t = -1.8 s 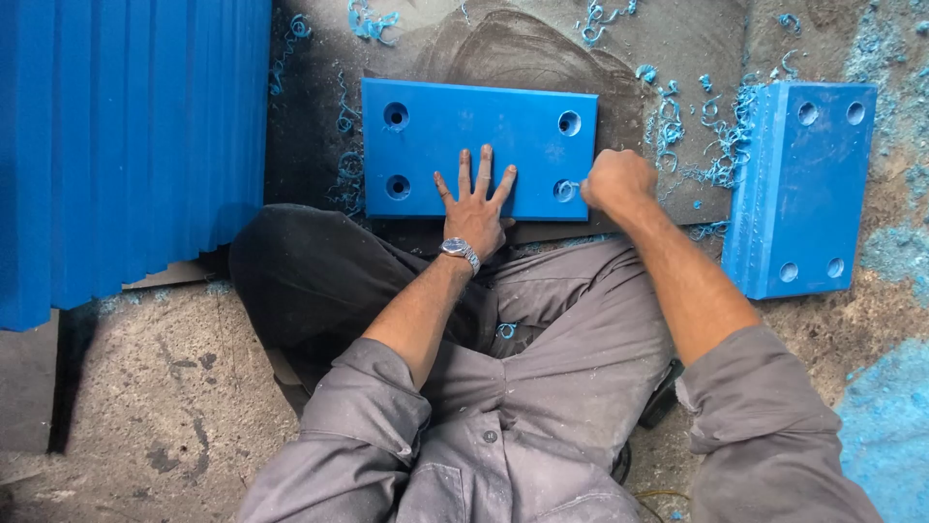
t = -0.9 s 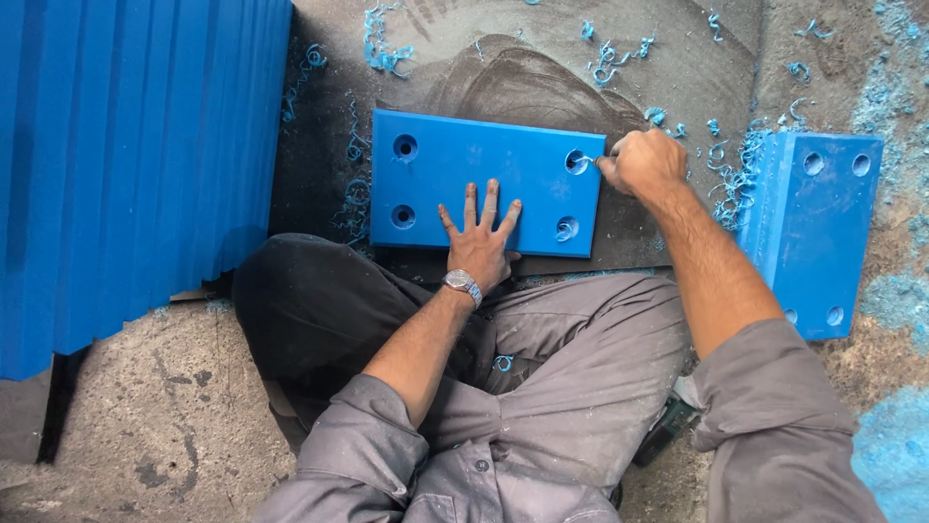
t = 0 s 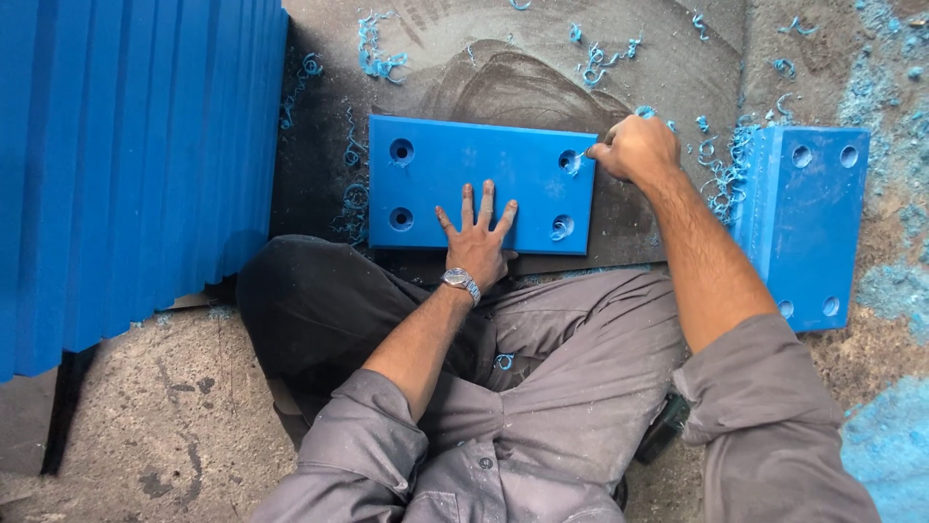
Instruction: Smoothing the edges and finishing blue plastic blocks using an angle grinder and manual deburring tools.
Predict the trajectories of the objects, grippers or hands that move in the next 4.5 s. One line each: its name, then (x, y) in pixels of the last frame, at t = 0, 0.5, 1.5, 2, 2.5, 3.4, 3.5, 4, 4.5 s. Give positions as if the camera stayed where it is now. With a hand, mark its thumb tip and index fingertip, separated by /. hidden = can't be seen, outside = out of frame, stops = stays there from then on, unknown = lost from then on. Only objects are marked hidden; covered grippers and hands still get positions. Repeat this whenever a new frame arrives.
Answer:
blue plastic block with four holes: (480, 185) (480, 185) (480, 185) (480, 185) (480, 185) (483, 177) (485, 182) (517, 239) outside
manual deburring tool: (602, 145) (601, 139) (600, 195) (635, 205) (594, 182) (596, 196) (604, 199) (713, 221) (422, 178)
left hand: (513, 259)/(515, 204) (511, 257)/(515, 202) (419, 180)/(401, 166) (363, 149)/(350, 138) (400, 196)/(398, 196) (393, 169)/(373, 160) (388, 163)/(379, 154) (403, 237)/(356, 183) outside
right hand: (589, 155)/(610, 149) (588, 149)/(620, 145) (579, 191)/(585, 184) (620, 201)/(636, 199) (579, 190)/(587, 193) (565, 207)/(596, 211) (571, 213)/(604, 218) (661, 232)/(691, 232) (358, 254)/(396, 195)

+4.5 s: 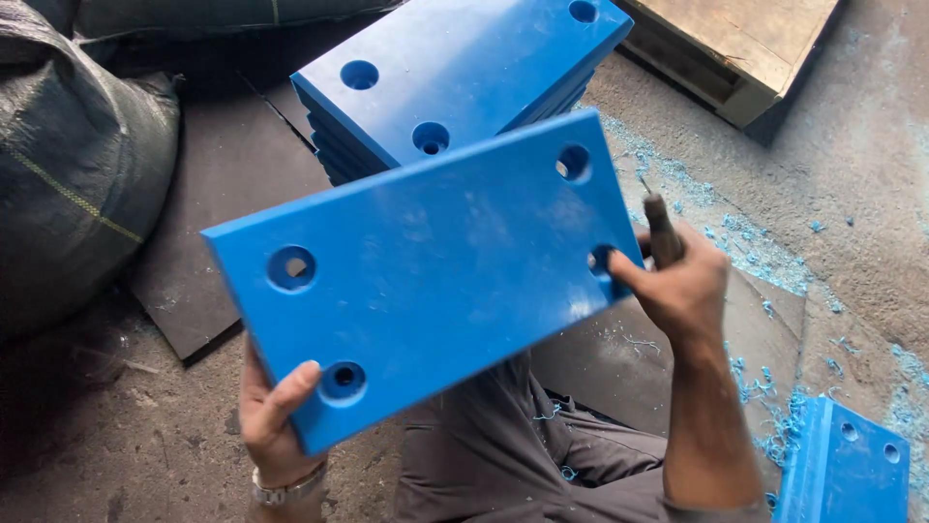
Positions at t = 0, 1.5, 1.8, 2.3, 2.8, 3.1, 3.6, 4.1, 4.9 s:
blue plastic block with four holes: (436, 269) (397, 58) (393, 58) (402, 52) (425, 52) (404, 60) (425, 57) (454, 60) (439, 68)
manual deburring tool: (662, 232) (555, 123) (485, 194) (461, 291) (552, 336) (597, 391) (584, 307) (658, 59) (501, 166)
left hand: (312, 375)/(292, 310) (321, 136)/(246, 96) (320, 136)/(244, 95) (343, 126)/(241, 103) (360, 113)/(244, 92) (327, 120)/(231, 80) (308, 108)/(332, 85) (369, 140)/(373, 148) (371, 141)/(377, 147)
right hand: (611, 257)/(634, 245) (544, 129)/(551, 106) (471, 199)/(474, 175) (450, 295)/(452, 275) (545, 336)/(545, 325) (592, 389)/(591, 381) (581, 307)/(581, 294) (648, 66)/(655, 54) (492, 178)/(497, 156)

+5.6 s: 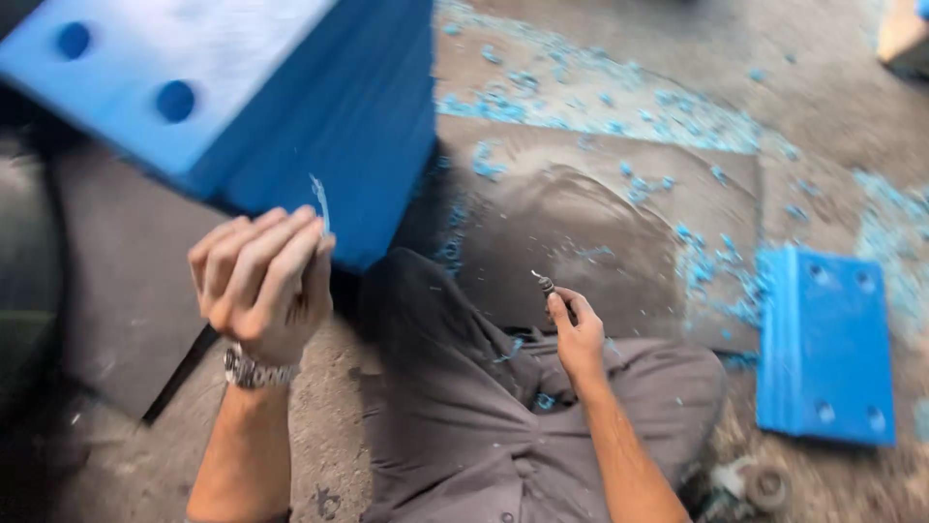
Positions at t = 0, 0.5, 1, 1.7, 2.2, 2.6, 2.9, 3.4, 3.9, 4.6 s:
blue plastic block with four holes: (842, 346) (842, 346) outside (764, 232) (642, 229) (611, 261) (609, 263) (610, 261) (617, 268) (623, 267)
manual deburring tool: (553, 295) (767, 364) (769, 399) (700, 351) (717, 303) hidden hidden hidden hidden hidden
angle grinder: (737, 491) (737, 491) (737, 491) (737, 491) (737, 491) (737, 491) (737, 491) (752, 498) (814, 418) (779, 324)
left hand: (329, 227)/(321, 223) (596, 344)/(583, 331) (581, 352)/(570, 341) (528, 284)/(496, 234) (515, 271)/(508, 246) (524, 265)/(515, 239) (532, 261)/(524, 236) (531, 263)/(522, 239) (522, 274)/(515, 250) (527, 280)/(522, 257)
right hand: (552, 293)/(548, 290) (759, 364)/(780, 365) (774, 406)/(818, 393) (684, 362)/(689, 321) (685, 302)/(701, 282) (658, 470)/(653, 457) (660, 473)/(676, 465) (681, 506)/outside (766, 474)/(751, 454) (717, 368)/(739, 358)

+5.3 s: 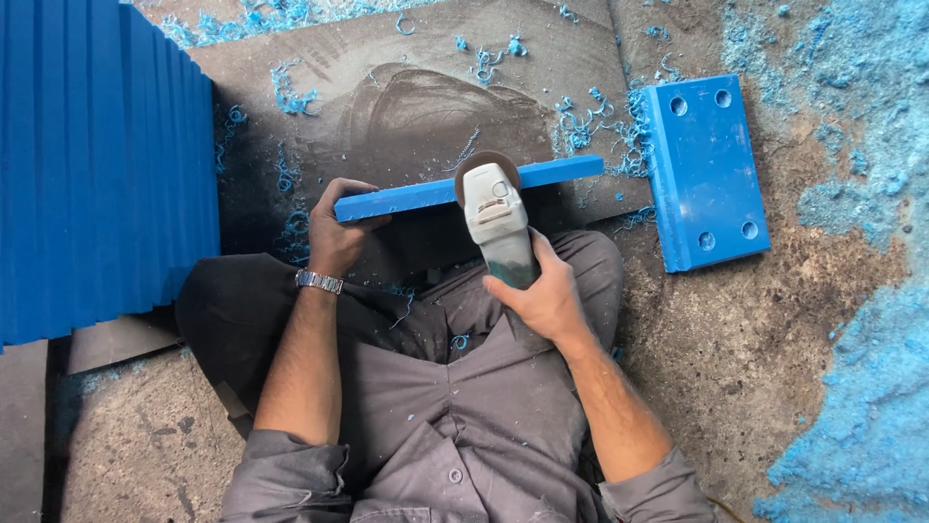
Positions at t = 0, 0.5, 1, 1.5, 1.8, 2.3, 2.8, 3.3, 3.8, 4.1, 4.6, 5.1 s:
blue plastic block with four holes: (469, 190) (467, 189) (468, 185) (468, 184) (462, 182) (472, 186) (474, 192) (477, 195) (487, 195) (451, 178) (430, 186) (426, 218)
angle grinder: (502, 243) (596, 230) (479, 245) (393, 263) (467, 253) (391, 272) (548, 273) (413, 294) (691, 256) (696, 310) (639, 323) (570, 358)
left hand: (391, 217)/(373, 194) (392, 218)/(374, 193) (385, 214)/(367, 190) (370, 202)/(356, 185) (379, 211)/(360, 187) (375, 208)/(360, 186) (395, 219)/(370, 194) (394, 226)/(375, 203) (404, 225)/(385, 202) (408, 202)/(383, 170) (466, 184)/(474, 169) (391, 250)/(370, 213)
right hand: (488, 277)/(520, 226) (569, 248)/(600, 228) (455, 278)/(490, 237) (381, 305)/(412, 243) (439, 282)/(472, 245) (380, 310)/(405, 249) (535, 294)/(547, 265) (408, 327)/(420, 271) (670, 265)/(673, 245) (695, 324)/(684, 290) (622, 349)/(621, 305) (553, 399)/(549, 358)

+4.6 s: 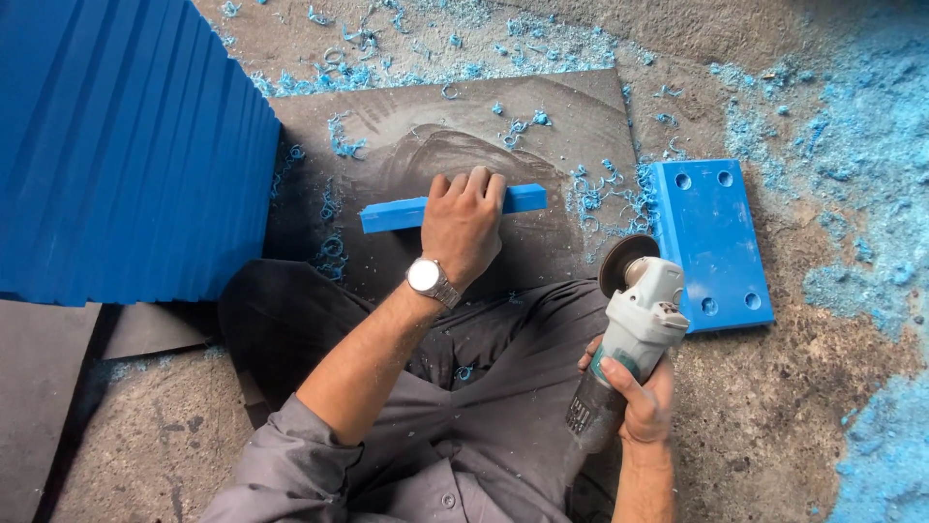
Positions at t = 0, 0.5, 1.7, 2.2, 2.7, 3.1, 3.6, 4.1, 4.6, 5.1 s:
blue plastic block with four holes: (453, 208) (447, 233) (461, 214) (446, 220) (460, 239) (471, 231) (497, 226) (495, 229) (493, 227) (485, 227)
angle grinder: (627, 343) (563, 364) (661, 386) (629, 362) (618, 334) (617, 326) (649, 284) (644, 277) (505, 270) (602, 275)
left hand: (483, 209)/(491, 196) (413, 258)/(400, 224) (435, 239)/(408, 218) (530, 200)/(536, 185) (466, 246)/(468, 225) (400, 252)/(384, 228) (427, 243)/(407, 220) (423, 245)/(405, 223) stops
right hand: (611, 364)/(612, 329) (545, 400)/(544, 368) (647, 385)/(652, 357) (624, 365)/(620, 342) (600, 340)/(609, 324) (599, 330)/(607, 314) (628, 283)/(643, 271) (622, 276)/(640, 265) (487, 292)/(515, 266) (578, 275)/(595, 266)

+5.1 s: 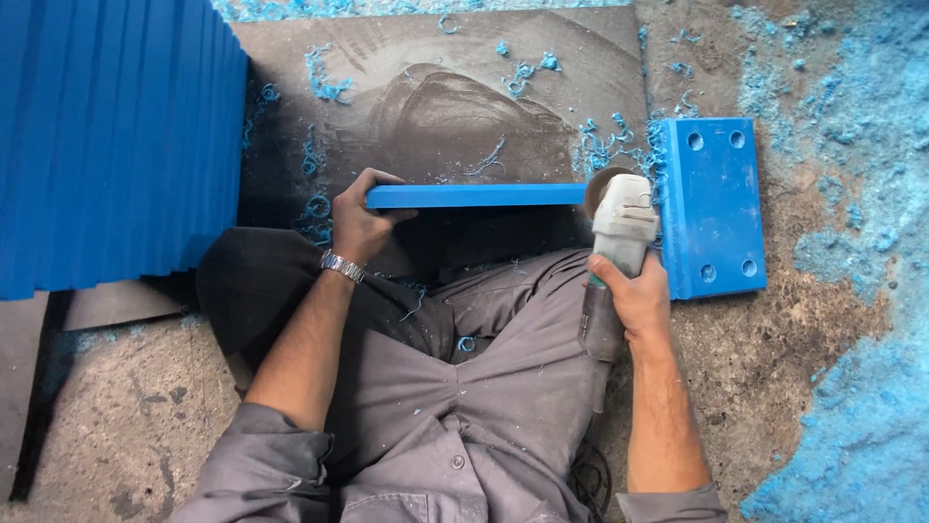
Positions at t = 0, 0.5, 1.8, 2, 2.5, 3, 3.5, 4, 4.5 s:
blue plastic block with four holes: (493, 196) (498, 198) (508, 204) (503, 203) (511, 208) (452, 164) (482, 184) (491, 212) (485, 208)
angle grinder: (618, 257) (474, 254) (417, 278) (444, 282) (710, 282) (690, 350) (646, 309) (633, 314) (626, 313)
left hand: (415, 213)/(399, 185) (403, 208)/(394, 182) (410, 209)/(397, 184) (410, 209)/(402, 186) (426, 220)/(414, 190) (510, 164)/(505, 134) (499, 194)/(508, 167) (449, 250)/(450, 221) (446, 238)/(440, 216)
right hand: (594, 257)/(609, 245) (449, 272)/(479, 243) (398, 289)/(413, 266) (423, 291)/(438, 273) (708, 264)/(699, 263) (682, 351)/(680, 329) (613, 320)/(624, 296) (599, 326)/(617, 300) (591, 329)/(602, 312)

